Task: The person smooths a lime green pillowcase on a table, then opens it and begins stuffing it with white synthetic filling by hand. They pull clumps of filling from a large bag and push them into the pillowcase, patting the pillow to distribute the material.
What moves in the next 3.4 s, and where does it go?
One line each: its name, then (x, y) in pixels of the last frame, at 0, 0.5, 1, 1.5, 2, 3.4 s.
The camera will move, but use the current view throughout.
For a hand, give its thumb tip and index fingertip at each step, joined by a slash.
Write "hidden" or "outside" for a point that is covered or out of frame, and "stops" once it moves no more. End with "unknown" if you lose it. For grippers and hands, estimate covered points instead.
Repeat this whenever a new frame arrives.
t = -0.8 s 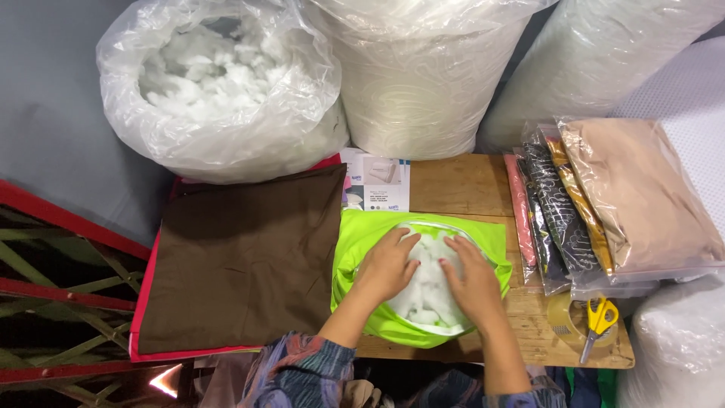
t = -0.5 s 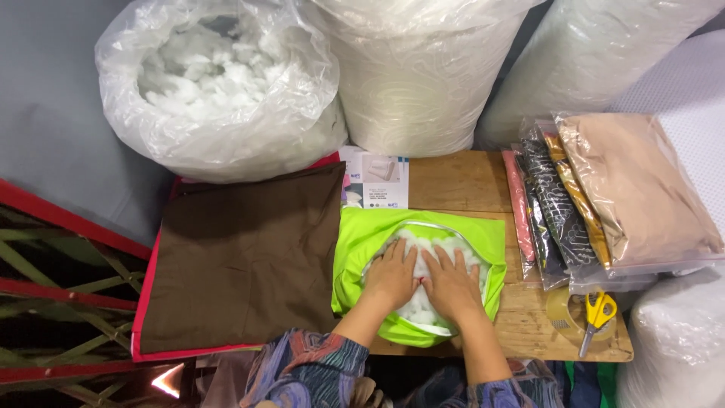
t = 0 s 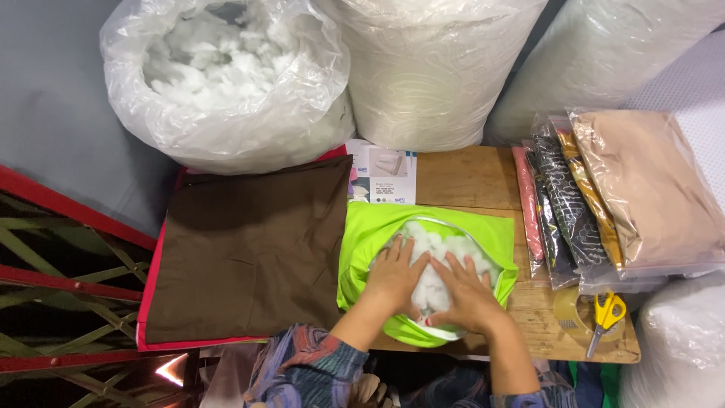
left hand: (417, 319)/(426, 256) (419, 292)/(430, 250) (426, 268)/(422, 241) (434, 272)/(436, 247) (424, 286)/(424, 255) (429, 282)/(429, 263)
right hand: (427, 324)/(429, 260) (437, 309)/(433, 254) (429, 269)/(431, 241) (441, 279)/(442, 242) (432, 289)/(434, 253) (445, 275)/(440, 251)

